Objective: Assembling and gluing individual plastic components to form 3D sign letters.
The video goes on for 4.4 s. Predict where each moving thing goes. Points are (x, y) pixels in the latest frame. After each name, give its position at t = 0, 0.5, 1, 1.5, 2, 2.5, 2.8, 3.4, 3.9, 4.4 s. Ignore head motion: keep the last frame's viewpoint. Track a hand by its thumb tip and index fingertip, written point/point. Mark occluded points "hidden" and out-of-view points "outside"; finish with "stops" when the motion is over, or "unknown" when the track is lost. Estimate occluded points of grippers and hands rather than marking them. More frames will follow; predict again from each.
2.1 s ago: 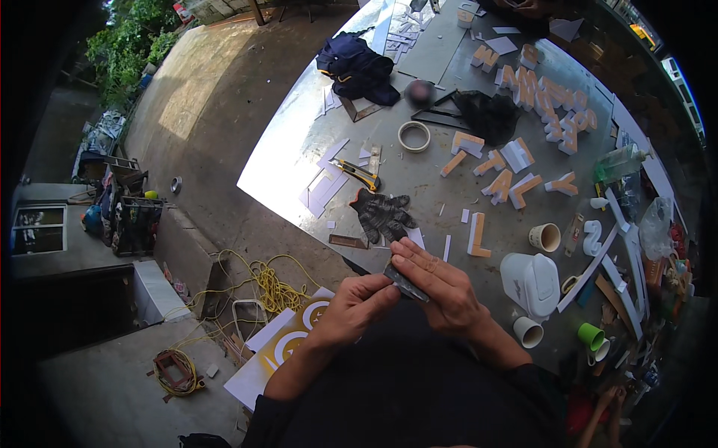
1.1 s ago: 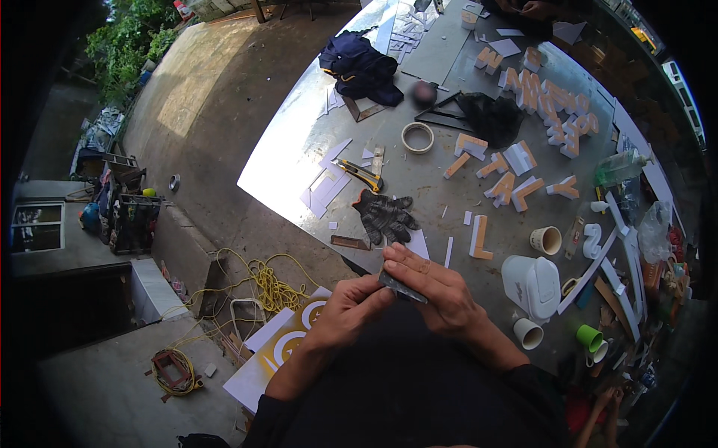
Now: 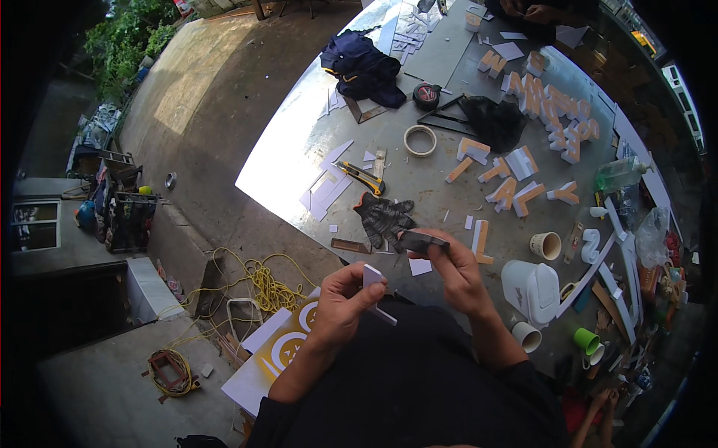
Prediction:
white plastic letter L: (378, 293) (393, 293) (384, 270) (379, 273) (328, 223) (325, 228) (329, 225) (330, 226) (332, 228) (325, 222)
gray sandpaper block: (421, 241) (401, 256) (371, 282) (316, 248) (312, 226) (314, 225) (321, 225) (318, 227) (313, 228) (312, 225)
left hand: (381, 284)/(391, 275) (372, 266)/(385, 263) (356, 268)/(368, 263) (318, 246)/(311, 235) (314, 228)/(305, 217) (316, 232)/(307, 227) (321, 234)/(318, 240) (316, 232)/(313, 236) (310, 231)/(310, 225) (315, 231)/(308, 224)
right hand: (426, 252)/(413, 231) (403, 273)/(414, 245) (384, 270)/(383, 264) (376, 276)/(380, 271) (323, 228)/(327, 226) (318, 230)/(321, 228) (321, 230)/(326, 229) (320, 228)/(324, 228) (320, 231)/(324, 230) (315, 226)/(320, 226)

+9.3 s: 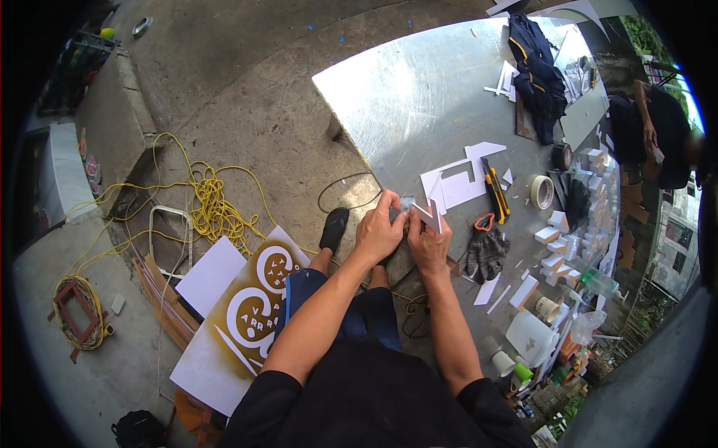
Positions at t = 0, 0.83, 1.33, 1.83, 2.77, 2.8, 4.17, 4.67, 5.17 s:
white plastic letter L: (430, 218) (430, 215) (429, 207) (430, 213) (431, 218) (431, 223) (432, 204) (432, 218) (432, 218)

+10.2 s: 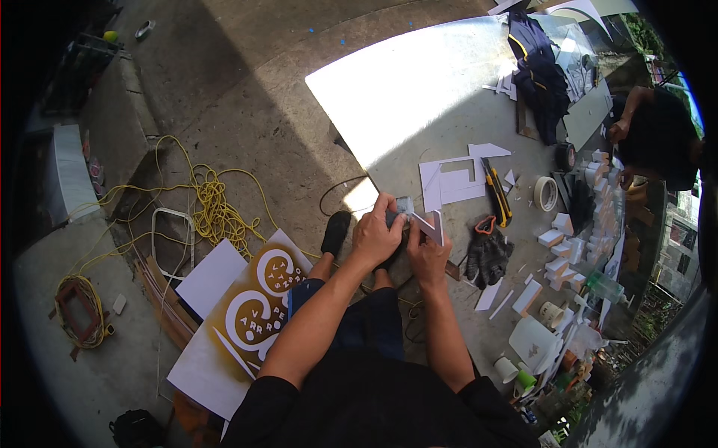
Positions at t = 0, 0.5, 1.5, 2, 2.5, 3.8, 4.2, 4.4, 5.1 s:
white plastic letter L: (431, 230) (433, 207) (434, 223) (432, 203) (428, 232) (501, 267) (574, 408) (582, 431) (595, 432)
left hand: (405, 217)/(393, 207) (406, 215)/(395, 205) (406, 215)/(394, 205) (407, 214)/(395, 203) (403, 215)/(391, 205) (408, 211)/(395, 202) (413, 224)/(399, 192) (430, 255)/(416, 217) outside/(589, 434)
right hand: (416, 216)/(418, 219) (416, 206)/(418, 210) (417, 213)/(420, 218) (415, 205)/(418, 208) (414, 217)/(417, 220) (457, 251)/(451, 259) (557, 423)/(540, 419) outside/(550, 446) outside

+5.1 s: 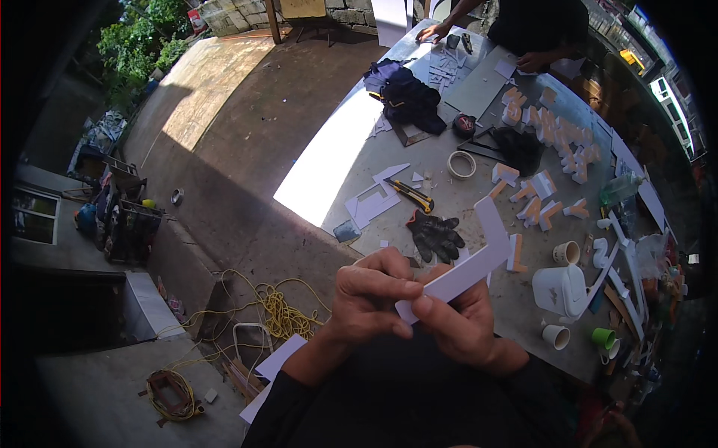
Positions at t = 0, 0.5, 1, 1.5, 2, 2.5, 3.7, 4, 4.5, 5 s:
white plastic letter L: (464, 274) (469, 257) (481, 231) (415, 233) (365, 225) (365, 227) (356, 208) (351, 218) (409, 268) (561, 269)
gray sandpaper block: (347, 231) (347, 231) (347, 231) (352, 232) (358, 234) (361, 237) (362, 236) (357, 237) (345, 231) (345, 231)
left hand: (400, 339)/(415, 268) (361, 243)/(397, 251) (344, 244)/(333, 245) (353, 239)/(335, 233) (355, 237)/(348, 243) (360, 239)/(353, 248) (361, 237)/(354, 246) (356, 238)/(346, 247) (340, 327)/(300, 240) (478, 339)/(481, 271)
right hand: (419, 297)/(415, 310) (435, 281)/(434, 299) (443, 253)/(441, 252) (388, 239)/(391, 244) (356, 230)/(359, 228) (356, 229)/(360, 229) (347, 213)/(352, 215) (333, 227)/(336, 232) (357, 279)/(355, 281) (529, 270)/(519, 274)

